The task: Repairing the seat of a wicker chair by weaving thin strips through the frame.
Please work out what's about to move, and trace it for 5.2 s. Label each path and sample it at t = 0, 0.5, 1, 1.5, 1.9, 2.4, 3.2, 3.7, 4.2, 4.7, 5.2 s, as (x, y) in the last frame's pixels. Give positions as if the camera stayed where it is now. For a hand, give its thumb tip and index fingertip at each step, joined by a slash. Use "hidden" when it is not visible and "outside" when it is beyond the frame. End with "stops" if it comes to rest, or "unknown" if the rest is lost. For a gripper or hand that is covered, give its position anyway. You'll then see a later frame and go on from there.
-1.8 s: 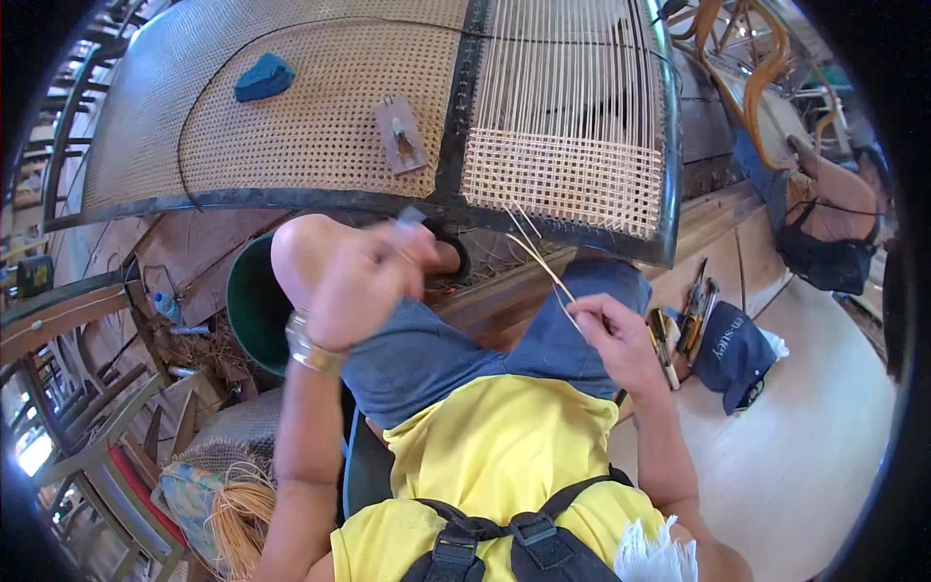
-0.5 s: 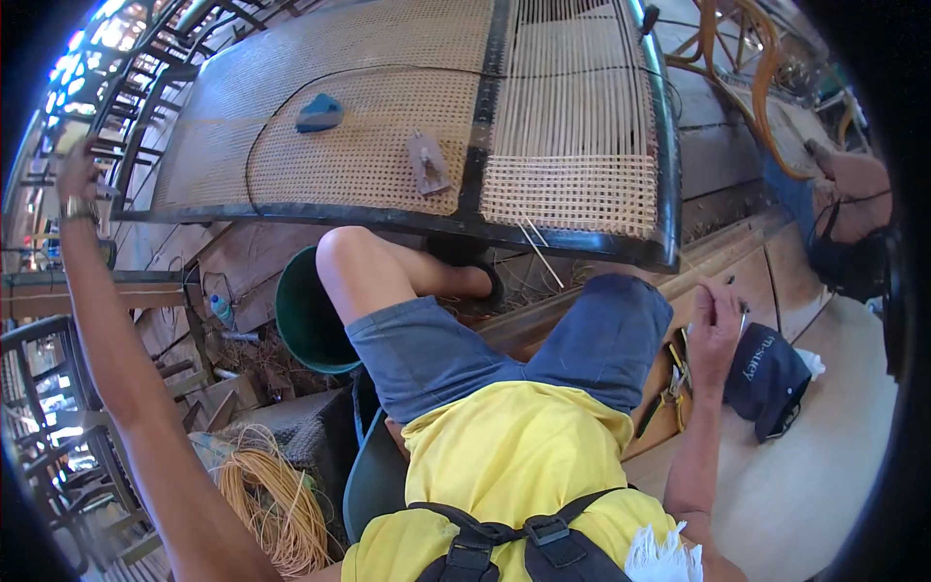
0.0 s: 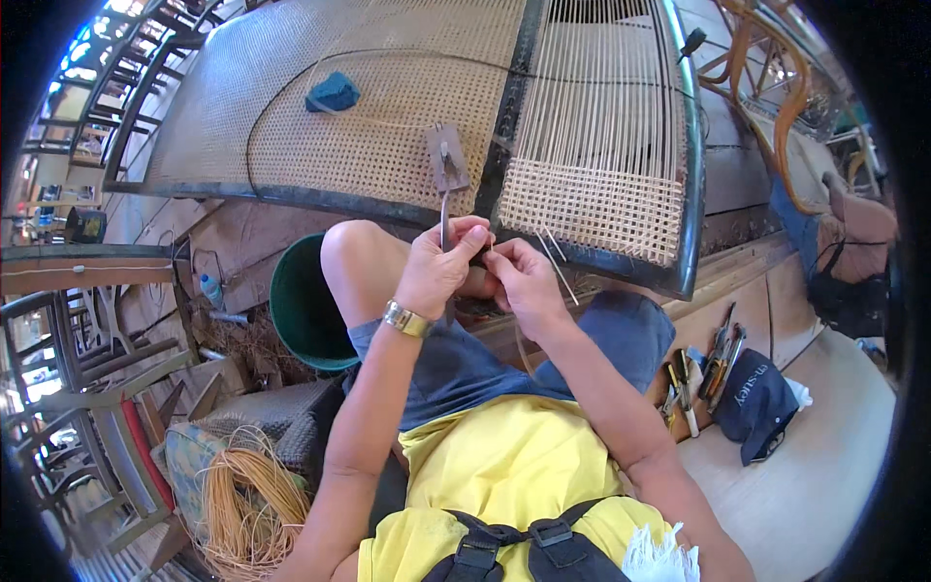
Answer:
thin rattan strip: (489, 247) (485, 197) (536, 217) (420, 113) (421, 113) (439, 118) (431, 90) (446, 137) (449, 144) (454, 148) (457, 145)
flat metal knife: (444, 226) (440, 239) (207, 130) (313, 124) (431, 136) (424, 135) (413, 133) (406, 130) (412, 130) (417, 132) (430, 148)
left hand: (484, 229)/(490, 227) (472, 243)/(475, 247) (197, 145)/(202, 140) outside (455, 141)/(460, 145) outside (451, 118)/(452, 124) (437, 112)/(438, 116) (445, 115)/(443, 118) (453, 123)/(450, 123) (422, 135)/(421, 151)
right hand: (490, 256)/(487, 264) (516, 210)/(530, 179) (692, 295)/(692, 295) (566, 224)/(562, 228) (464, 184)/(459, 190) (486, 192)/(481, 201) (457, 153)/(451, 162) (461, 175)/(471, 183) (462, 186)/(468, 189) (466, 190)/(471, 192) (465, 196)/(469, 209)

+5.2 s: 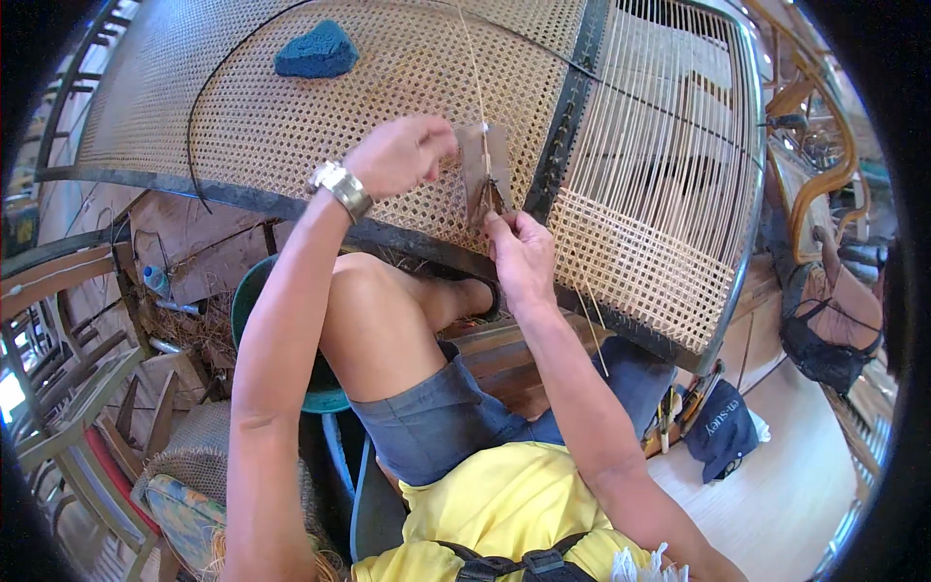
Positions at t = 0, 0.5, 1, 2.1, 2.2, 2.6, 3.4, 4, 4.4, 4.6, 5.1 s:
thin rattan strip: (484, 145) (482, 144) (476, 141) (461, 278) (427, 264) (451, 291) (483, 249) (539, 309) (568, 323) (571, 319) (498, 217)
flat metal knife: (450, 145) (467, 172) (466, 175) (477, 182) (480, 179) (440, 118) (500, 120) (419, 119) (418, 119) (428, 118) (389, 121)
wooden strip-sizing block: (486, 172) (486, 172) (486, 172) (486, 172) (486, 172) (486, 172) (494, 199) (457, 171) (452, 173) (471, 172) (455, 173)
left hand: (446, 132)/(437, 149) (456, 178)/(446, 177) (452, 179)/(445, 179) (456, 187)/(455, 186) (455, 188)/(455, 187) (470, 147)/(440, 153) (521, 148)/(492, 117) (443, 141)/(413, 121) (441, 139)/(407, 129) (460, 134)/(421, 138) (431, 103)/(423, 100)
right hand: (490, 218)/(489, 232) (489, 213)/(489, 230) (491, 217)/(491, 237) (513, 353)/(513, 357) (515, 375)/(515, 376) (570, 257)/(567, 262) (489, 280)/(481, 281) (570, 380)/(568, 388) (670, 479)/(670, 481) (680, 463)/(681, 455) (517, 241)/(524, 239)

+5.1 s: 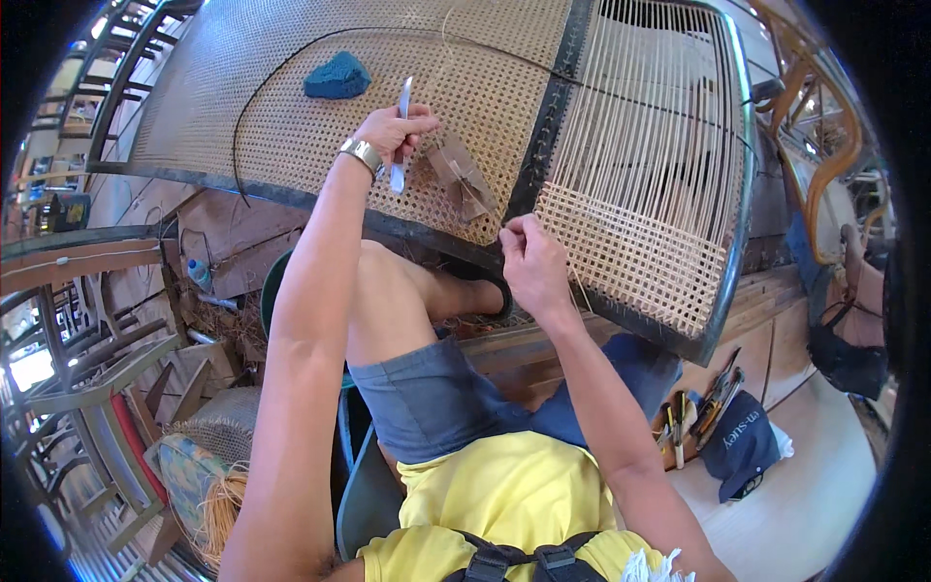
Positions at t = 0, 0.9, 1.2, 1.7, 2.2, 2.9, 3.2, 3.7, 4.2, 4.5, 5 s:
thin rattan strip: (492, 212) (474, 198) (470, 193) (472, 198) (523, 272) (471, 313) (477, 284) (516, 259) (492, 212) (537, 281) (487, 208)
flat metal knife: (400, 134) (413, 152) (439, 175) (442, 182) (445, 177) (448, 177) (451, 179) (444, 178) (456, 179) stops
left hand: (433, 117)/(429, 116) (400, 154)/(395, 166) (431, 184)/(422, 194) (434, 189)/(422, 200) (437, 185)/(427, 190) (437, 187)/(428, 191) (440, 188)/(431, 190) (436, 189)/(427, 191) (446, 189)/(437, 191) stops
right hand: (503, 229)/(512, 229) (484, 208)/(488, 216) (485, 209)/(489, 218) (483, 209)/(487, 221) (570, 351)/(574, 359) (487, 199)/(480, 214) (490, 209)/(498, 224) (538, 301)/(556, 276) (496, 215)/(506, 234) (574, 347)/(583, 357) (485, 216)/(489, 230)

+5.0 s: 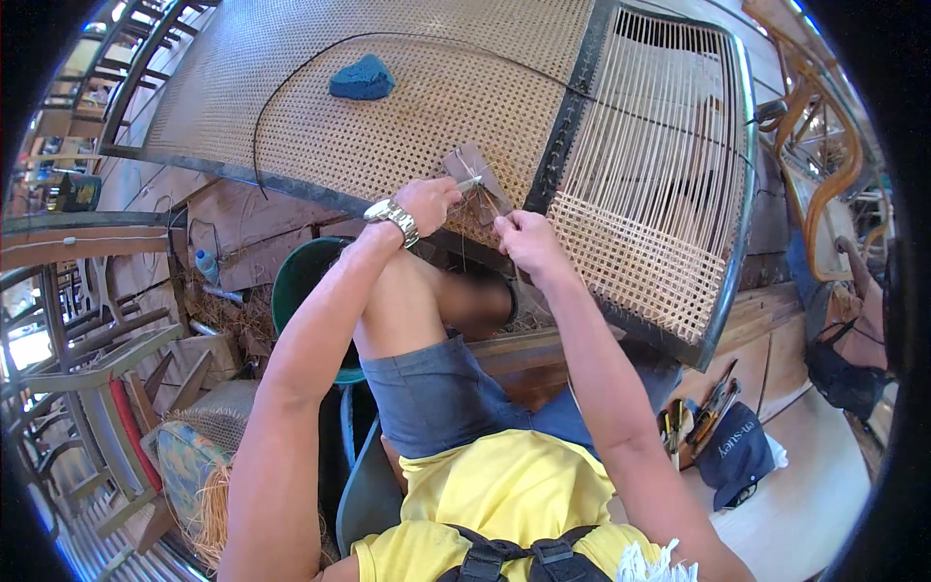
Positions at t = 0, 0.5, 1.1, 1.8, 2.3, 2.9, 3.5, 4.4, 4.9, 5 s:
thin rattan strip: (498, 214) (601, 415) (611, 406) (595, 422) (617, 303) (494, 324) (462, 129) (469, 160) (471, 171) (472, 175)
flat metal knife: (467, 185) (453, 187) (457, 166) (579, 352) (368, 277) (398, 260) (405, 198) (412, 145) stops
left hand: (457, 194)/(447, 196) (463, 202)/(448, 206) (463, 177)/(458, 161) (586, 365)/(584, 354) (409, 291)/(405, 294) (424, 286)/(416, 279) outside (443, 132)/(445, 136) (448, 137)/(445, 141) (452, 144)/(448, 147)
right hand: (496, 222)/(499, 236) (638, 395)/(630, 406) (646, 387)/(638, 396) (650, 341)/(636, 346) (845, 396)/(844, 389) (544, 385)/(533, 350) (527, 201)/(522, 210) (491, 187)/(494, 194) (492, 200)/(498, 205) (494, 209)/(499, 213)

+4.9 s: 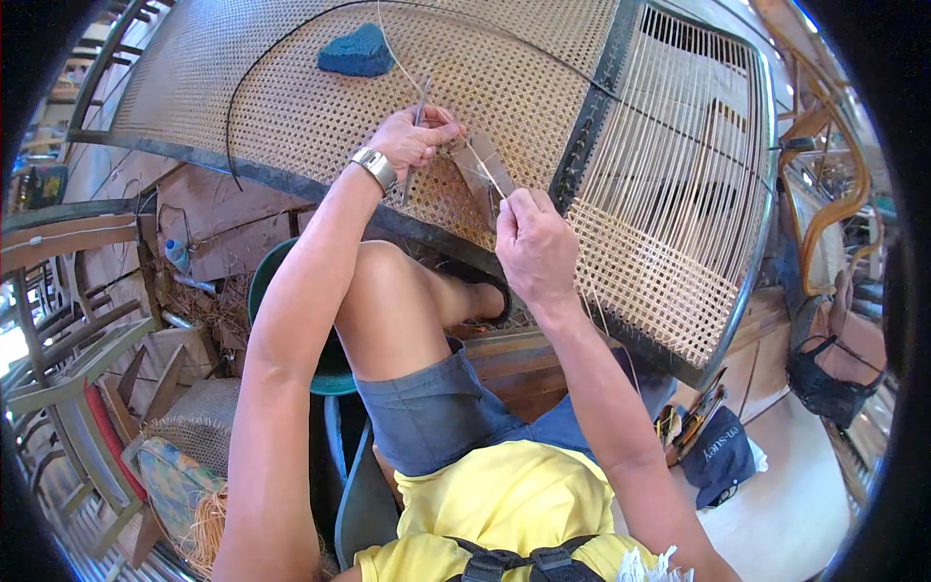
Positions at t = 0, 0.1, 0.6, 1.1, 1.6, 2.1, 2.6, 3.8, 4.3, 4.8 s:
thin rattan strip: (484, 167) (484, 171) (481, 168) (488, 175) (483, 166) (489, 162) (488, 160) (511, 224) (511, 292) (519, 314)
flat metal knife: (415, 140) (416, 136) (417, 125) (460, 162) (328, 94) (454, 170) (477, 169) (482, 180) stops
left hand: (458, 125)/(453, 128) (461, 133)/(455, 135) (457, 129)/(446, 123) (467, 174)/(461, 163) (348, 109)/(337, 108) (452, 174)/(438, 194) (464, 175)/(455, 178) stops
right hand: (509, 204)/(515, 211) (508, 214)/(514, 219) (500, 206)/(505, 212) (501, 217)/(506, 217) (497, 216)/(500, 215) (499, 210)/(506, 214) (501, 210)/(507, 213) (527, 264)/(526, 278) (529, 271)/(556, 252) (508, 217)/(518, 228)

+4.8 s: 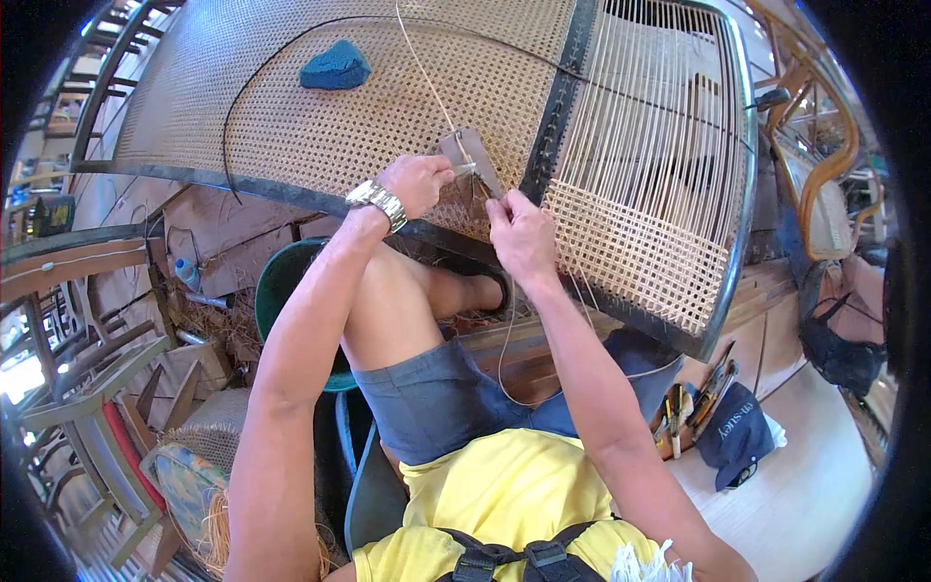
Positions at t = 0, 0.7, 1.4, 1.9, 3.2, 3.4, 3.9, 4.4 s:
thin rattan strip: (511, 298) (501, 237) (511, 273) (499, 218) (603, 315) (640, 338) (606, 340) (534, 189)
flat metal knife: (460, 170) (460, 175) (457, 174) (468, 174) (352, 139) stops
left hand: (449, 174)/(443, 175) (451, 178)/(445, 180) (447, 179)/(442, 179) (455, 179)/(448, 180) (450, 167)/(458, 163) (388, 164)/(387, 163) (608, 308)/(613, 306) (379, 156)/(377, 161)
right hand: (491, 206)/(503, 216) (508, 201)/(518, 213) (539, 310)/(561, 286) (517, 248)/(517, 264) (613, 354)/(607, 364) (643, 358)/(634, 365) (610, 360)/(604, 363) (852, 285)/(856, 286)

